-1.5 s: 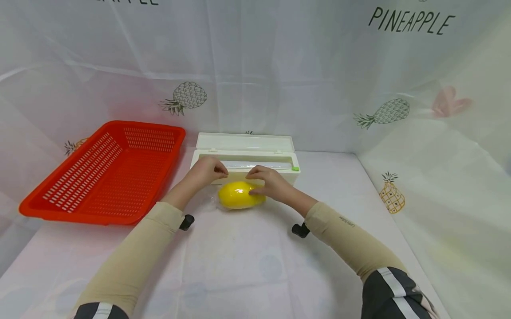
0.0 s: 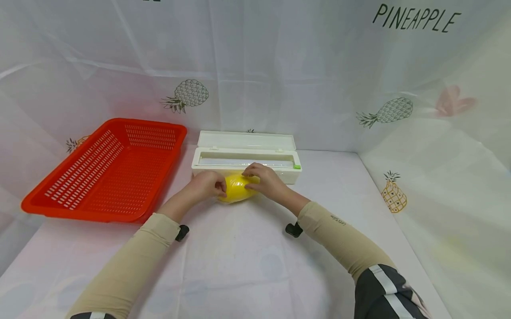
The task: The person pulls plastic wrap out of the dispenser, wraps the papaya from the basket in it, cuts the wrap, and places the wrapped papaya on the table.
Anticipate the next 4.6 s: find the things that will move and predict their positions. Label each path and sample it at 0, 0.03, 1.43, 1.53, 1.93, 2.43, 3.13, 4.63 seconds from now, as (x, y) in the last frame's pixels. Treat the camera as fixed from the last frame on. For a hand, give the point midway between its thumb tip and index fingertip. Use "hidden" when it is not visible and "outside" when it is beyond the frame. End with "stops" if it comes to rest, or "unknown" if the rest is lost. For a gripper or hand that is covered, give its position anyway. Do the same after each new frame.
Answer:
clear plastic wrap sheet: (238, 187) (238, 187) (241, 188) (242, 188) (243, 188) (242, 187) (240, 187) (242, 197)
left hand: (224, 197) (224, 197) (228, 195) (228, 195) (228, 194) (229, 195) (236, 189) (245, 190)
right hand: (244, 183) (244, 183) (249, 198) (250, 201) (254, 214) (247, 188) (243, 185) (251, 197)

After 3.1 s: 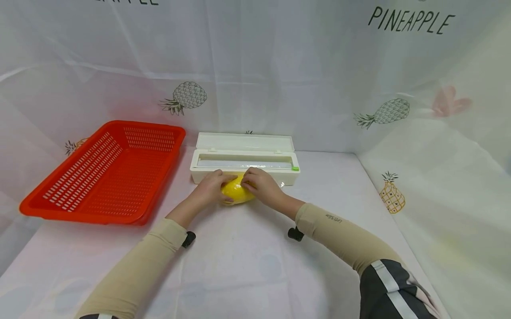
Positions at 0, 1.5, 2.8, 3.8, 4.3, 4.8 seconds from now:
yellow papaya: (239, 189) (242, 197) (248, 208) (245, 204) stops
clear plastic wrap sheet: (239, 189) (240, 199) (246, 214) (243, 211) stops
left hand: (235, 191) (244, 191) (245, 207) (238, 205) (231, 217) (236, 202)
right hand: (242, 187) (250, 198) (255, 209) (249, 204) (246, 206) (243, 212)

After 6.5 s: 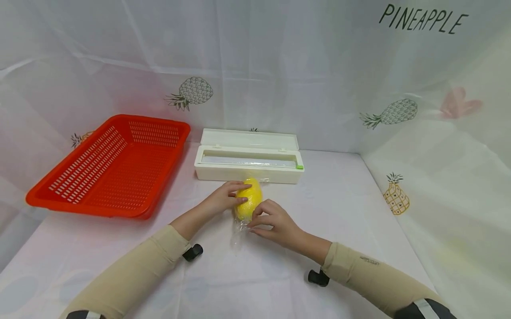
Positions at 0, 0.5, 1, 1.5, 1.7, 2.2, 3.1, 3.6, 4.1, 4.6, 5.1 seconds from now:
clear plastic wrap sheet: (247, 206) (247, 205) (250, 205) (251, 207) (251, 207) (250, 208) (251, 207) (252, 206) (255, 204) stops
left hand: (250, 194) (250, 193) (252, 193) (253, 193) (253, 193) (252, 193) (253, 194) (253, 202) (255, 207) (256, 204) (254, 224)
right hand: (250, 233) (250, 247) (243, 250) (254, 250) (257, 252) (254, 241) (253, 235) (255, 235) (260, 224) (264, 218) (262, 216)

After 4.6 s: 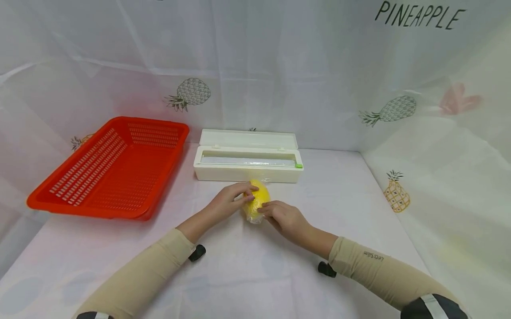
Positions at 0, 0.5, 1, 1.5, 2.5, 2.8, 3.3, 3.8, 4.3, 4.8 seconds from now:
left hand: (255, 204) (253, 224) (249, 218) (252, 203) (257, 198) (258, 204) (256, 211) stops
right hand: (263, 218) (261, 216) (262, 215) (265, 198) (269, 198) (269, 205) stops

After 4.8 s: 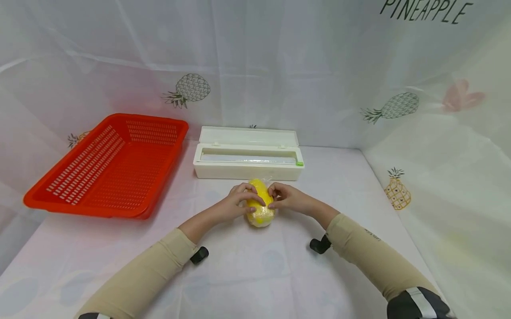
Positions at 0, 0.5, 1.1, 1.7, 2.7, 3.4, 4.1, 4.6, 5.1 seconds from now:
clear plastic wrap sheet: (259, 202) (258, 202) (258, 203) (260, 203) (261, 211) (259, 212) (252, 203) stops
left hand: (261, 210) (260, 210) (257, 210) (252, 209) (255, 196) (256, 197) (248, 190) (246, 189) (250, 197)
right hand: (270, 203) (268, 207) (270, 205) (273, 189) (266, 196) (264, 197) (260, 189) (261, 187) (259, 207)

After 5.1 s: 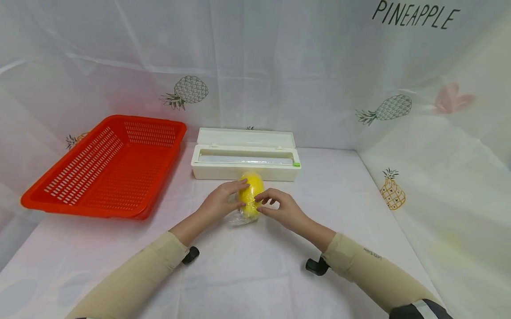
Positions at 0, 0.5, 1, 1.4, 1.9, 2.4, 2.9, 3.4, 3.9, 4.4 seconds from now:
right hand: (256, 207) (248, 218) (252, 226) (251, 229) (241, 234) (242, 226) (252, 242) (251, 245) (256, 236) (254, 235)

